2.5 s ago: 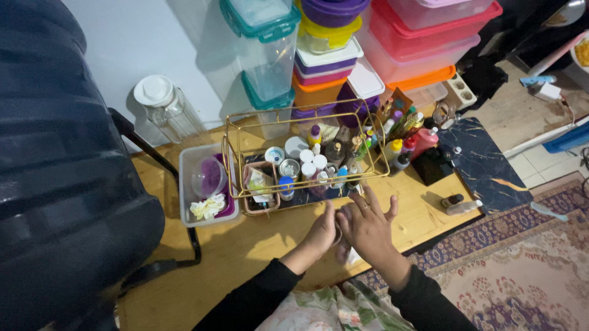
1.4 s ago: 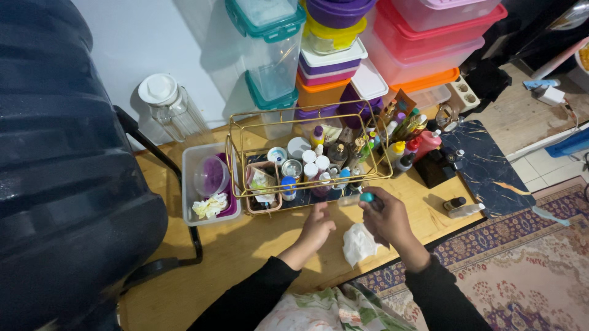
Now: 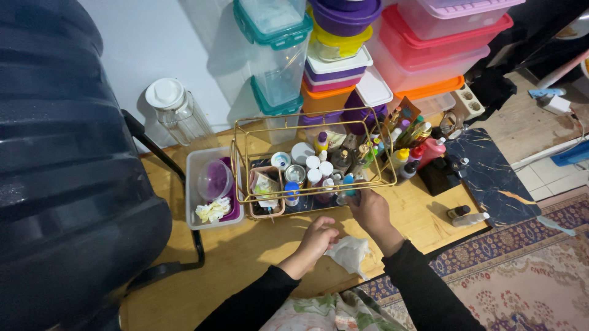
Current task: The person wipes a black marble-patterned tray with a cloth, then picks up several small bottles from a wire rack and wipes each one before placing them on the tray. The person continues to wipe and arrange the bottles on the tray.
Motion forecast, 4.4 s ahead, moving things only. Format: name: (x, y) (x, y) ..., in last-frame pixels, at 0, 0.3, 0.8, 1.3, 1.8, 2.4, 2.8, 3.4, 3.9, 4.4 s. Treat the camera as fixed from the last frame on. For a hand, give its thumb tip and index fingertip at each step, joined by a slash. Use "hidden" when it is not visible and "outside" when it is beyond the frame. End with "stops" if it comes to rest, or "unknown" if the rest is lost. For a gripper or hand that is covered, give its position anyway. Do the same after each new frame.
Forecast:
mauve cloth: (356, 200) (364, 198) (426, 230) (454, 242) (413, 247) (369, 249) (357, 226) (356, 227) (383, 214) (357, 230)
slim white spray bottle: (470, 220) (470, 220) (470, 220) (477, 219) (428, 219) (354, 218) (348, 223) (351, 223) (354, 224) (345, 235)
left hand: (336, 232)/(334, 222) (337, 231)/(336, 222) (342, 231)/(342, 228) (342, 231)/(345, 230) (342, 231)/(344, 230) (351, 236)/(354, 229) (343, 248)/(351, 232) (346, 250)/(353, 241) (352, 238)/(358, 238) (353, 242)/(355, 238)
right hand: (347, 199)/(355, 187) (350, 200)/(362, 184) (421, 204)/(433, 207) (464, 216)/(484, 216) (417, 218)/(424, 220) (355, 220)/(358, 218) (349, 220)/(361, 199) (344, 225)/(356, 199) (397, 193)/(378, 196) (362, 206)/(351, 208)

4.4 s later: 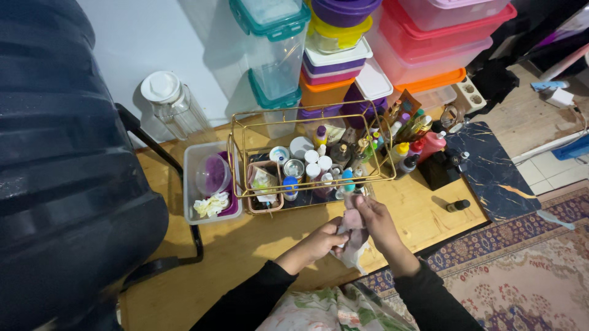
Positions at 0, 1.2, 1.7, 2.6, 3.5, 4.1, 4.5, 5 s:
black marble-patterned tray: (492, 171) (492, 171) (492, 171) (492, 171) (492, 171) (521, 190) (545, 140) (380, 135)
mauve cloth: (353, 225) (362, 238) (373, 240) (410, 209) stops
slim white spray bottle: (342, 230) (310, 202) (313, 196) hidden (317, 200) stops
left hand: (350, 236)/(353, 232) (313, 203)/(310, 191) (315, 203)/(313, 192) (360, 197)/(362, 194) (401, 201)/(401, 197) (396, 192)/(397, 189) (377, 167)/(386, 170) (326, 148)/(339, 146)
right hand: (359, 200)/(349, 202) (357, 222)/(359, 215) (368, 224)/(371, 218) (409, 197)/(424, 183) (511, 209)/(509, 225) (573, 229)/(569, 220) outside (494, 154)/(483, 154)

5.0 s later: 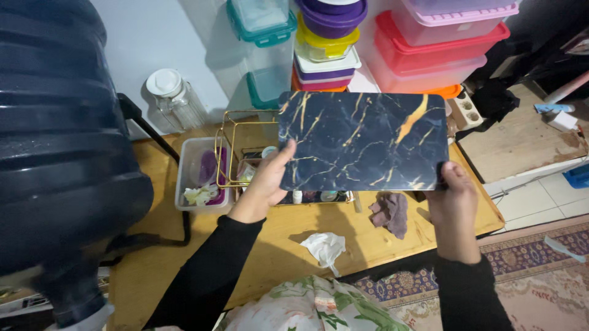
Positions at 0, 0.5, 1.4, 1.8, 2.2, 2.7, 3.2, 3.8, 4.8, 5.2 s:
black marble-patterned tray: (363, 141) (334, 136) (317, 135) (328, 136) (341, 140) (347, 139) (352, 145) (353, 141) (354, 135) (348, 138)
mauve cloth: (390, 213) (390, 213) (390, 213) (381, 216) (396, 135) (295, 153) (347, 139) (302, 152) (290, 187) (341, 145)
crumpled white tissue: (325, 248) (325, 248) (318, 230) (255, 244) stops
left hand: (291, 143)/(307, 143) (254, 142)/(275, 138) (238, 143)/(263, 139) (242, 147)/(266, 143) (260, 151)/(284, 154) (254, 149)/(282, 140) (265, 151)/(279, 168) (263, 156)/(281, 170) (257, 146)/(284, 147) (260, 149)/(265, 173)
right hand: (454, 163)/(444, 163) (329, 240)/(331, 229) (327, 226)/(332, 205) (385, 204)/(391, 201) (410, 130)/(421, 115) (280, 176)/(273, 144) (336, 120)/(334, 123) (293, 158)/(283, 137) (292, 200)/(273, 186) (337, 143)/(340, 136)

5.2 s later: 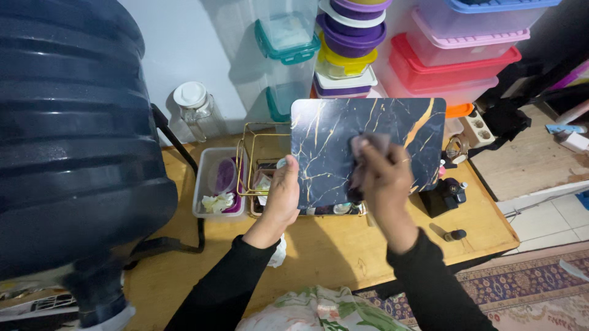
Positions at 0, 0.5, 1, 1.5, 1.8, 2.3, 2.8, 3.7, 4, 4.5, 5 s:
black marble-patterned tray: (367, 150) (361, 156) (360, 158) (366, 159) (369, 155) (369, 152) (374, 145) (368, 141) (368, 152) (364, 149) (353, 135)
mauve cloth: (369, 156) (360, 163) (368, 161) (376, 153) (334, 163) (338, 154) (332, 179) (421, 155) (425, 125) (295, 171) (320, 195)
left hand: (287, 159)/(290, 182) (282, 163)/(290, 182) (280, 162)/(287, 182) (293, 162)/(296, 184) (290, 155)/(297, 177) (279, 161)/(302, 159) (286, 158)/(314, 161) (282, 164)/(302, 161) (282, 169)/(299, 176) (261, 177)/(294, 170) (272, 156)/(293, 151)
right hand: (364, 155)/(367, 148) (356, 167)/(353, 151) (362, 167)/(357, 148) (365, 156)/(365, 140) (330, 173)/(323, 155) (335, 169)/(325, 149) (330, 190)/(319, 174) (418, 162)/(420, 140) (430, 106)/(437, 99) (283, 192)/(275, 170) (324, 205)/(307, 190)

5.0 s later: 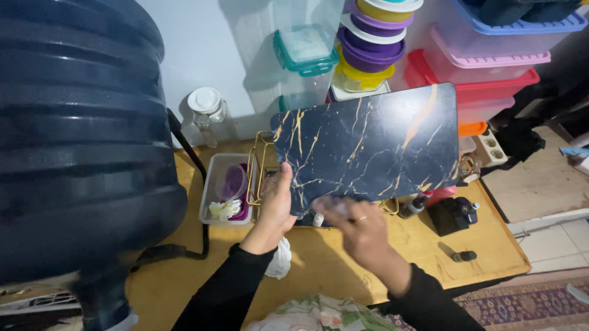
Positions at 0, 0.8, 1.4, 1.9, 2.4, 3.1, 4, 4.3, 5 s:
black marble-patterned tray: (367, 147) (354, 160) (337, 153) (317, 154) (320, 167) (323, 169) (325, 171) stops
mauve cloth: (332, 207) (393, 180) (313, 244) (355, 262) stops
left hand: (284, 164)/(305, 160) (285, 165)/(304, 165) (267, 165)/(280, 164) (244, 156)/(260, 157) (253, 158)/(266, 161) (270, 166)/(262, 156) (291, 178)/(271, 161) (300, 183)/(286, 165) (306, 186)/(290, 169)
right hand: (336, 216)/(320, 201) (387, 188)/(381, 171) (324, 264)/(304, 254) (391, 212)/(384, 214) (397, 195)/(397, 185) (376, 193)/(385, 177) (385, 192)/(389, 177) (390, 189)/(388, 179) (450, 215)/(471, 205)

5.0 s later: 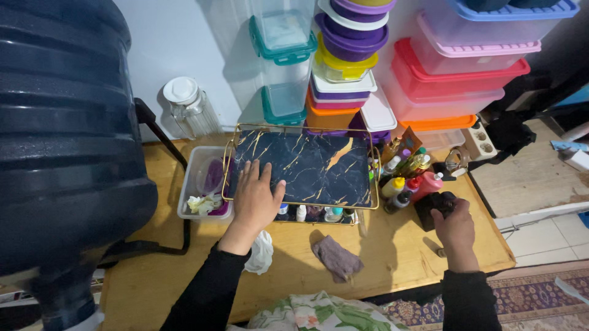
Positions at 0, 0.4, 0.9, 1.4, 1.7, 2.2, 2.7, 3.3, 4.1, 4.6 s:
square black perfume bottle: (431, 210) (430, 210) (429, 168) (364, 146) (367, 141) (342, 180) (325, 171) (302, 168) (279, 158) (262, 158)
black perfume cap: (445, 200) (446, 199) (462, 162) (383, 132) (381, 127) (363, 156) (362, 153) (354, 147) (310, 176) (280, 196)
left hand: (282, 183)/(266, 164) (282, 183)/(267, 165) (281, 184)/(265, 165) (279, 186)/(263, 167) (280, 186)/(264, 168) (342, 204)/(328, 147) (330, 186)/(310, 156) (311, 180)/(290, 156) (293, 169)/(273, 148) (277, 167)/(254, 150)
right hand: (434, 212)/(455, 202) (430, 212)/(443, 201) (447, 168)/(464, 162) (369, 138)/(383, 131) (368, 133)/(384, 123) (358, 175)/(363, 149) (374, 211)/(381, 208) (356, 156)/(354, 137) (314, 180)/(311, 165) (273, 208)/(272, 193)

